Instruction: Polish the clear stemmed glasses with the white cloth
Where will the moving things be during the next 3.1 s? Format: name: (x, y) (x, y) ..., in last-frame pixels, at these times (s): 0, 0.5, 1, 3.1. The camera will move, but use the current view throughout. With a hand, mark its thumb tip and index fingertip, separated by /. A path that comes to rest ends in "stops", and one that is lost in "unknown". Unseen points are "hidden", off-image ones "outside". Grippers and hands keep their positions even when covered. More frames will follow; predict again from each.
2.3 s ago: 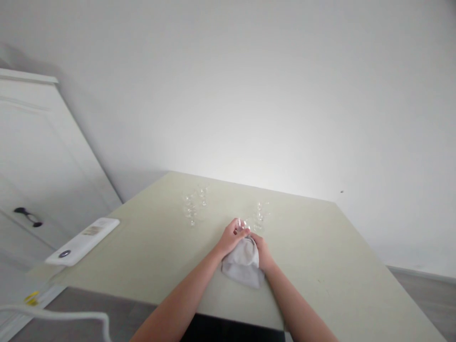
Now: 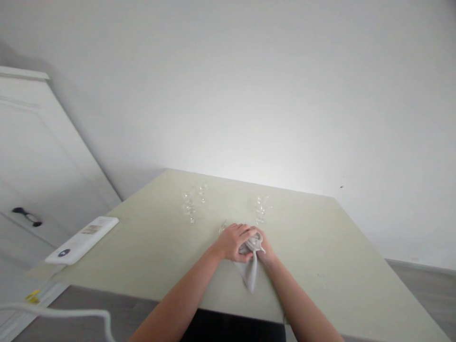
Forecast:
white cloth: (249, 260) (256, 261) (251, 252) (261, 278)
clear stemmed glass: (237, 237) (236, 238) (241, 223) (261, 221)
left hand: (250, 255)/(259, 233) (256, 254)/(257, 236) (246, 228)/(241, 212) (236, 223)/(236, 215)
right hand: (247, 237)/(245, 231) (245, 241)/(246, 241) (258, 234)/(255, 236) (243, 255)/(245, 269)

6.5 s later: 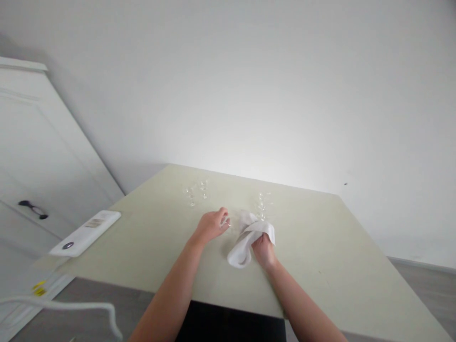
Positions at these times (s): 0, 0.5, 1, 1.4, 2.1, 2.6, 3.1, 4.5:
white cloth: (248, 239) (249, 250) (244, 249) (240, 248) (240, 236) (239, 236) (234, 235) (235, 231)
clear stemmed glass: (227, 223) (240, 227) (241, 228) (235, 228) (235, 220) (234, 220) (229, 221) (230, 219)
left hand: (227, 220)/(226, 215) (240, 225)/(241, 224) (240, 226)/(241, 224) (233, 228)/(235, 224) (232, 220)/(237, 215) (232, 221)/(236, 214) (231, 219)/(231, 215) (231, 220)/(230, 212)
right hand: (263, 225)/(251, 224) (245, 234)/(245, 225) unknown

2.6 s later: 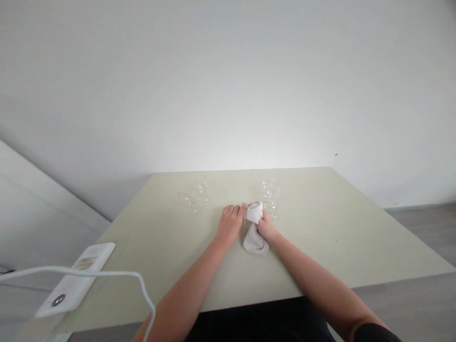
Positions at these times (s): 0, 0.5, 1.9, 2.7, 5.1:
white cloth: (254, 229) (249, 230) (251, 225) (257, 240) hidden
left hand: (242, 217)/(244, 208) (240, 215)/(239, 211) (240, 216)/(237, 208) (243, 221)/(248, 217) (238, 209)/(245, 203)
right hand: (250, 217)/(248, 210) (245, 227)/(244, 211) (253, 219)/(245, 202) (248, 228)/(253, 229) unknown

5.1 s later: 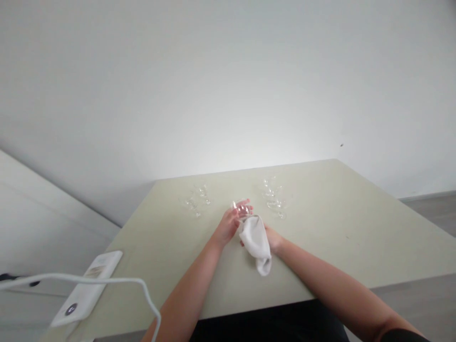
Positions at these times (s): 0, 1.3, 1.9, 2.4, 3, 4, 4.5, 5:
white cloth: hidden (254, 236) (256, 235) (252, 256) (252, 256) (252, 249) hidden hidden
clear stemmed glass: (243, 211) (241, 209) (241, 207) (242, 204) (252, 196) (255, 188) stops
left hand: (239, 209)/(247, 202) (241, 209)/(245, 202) (250, 214)/(240, 195) (249, 209)/(240, 194) (255, 216)/(256, 208) (253, 210)/(253, 198) (199, 204)/(173, 204) (210, 208)/(189, 198)

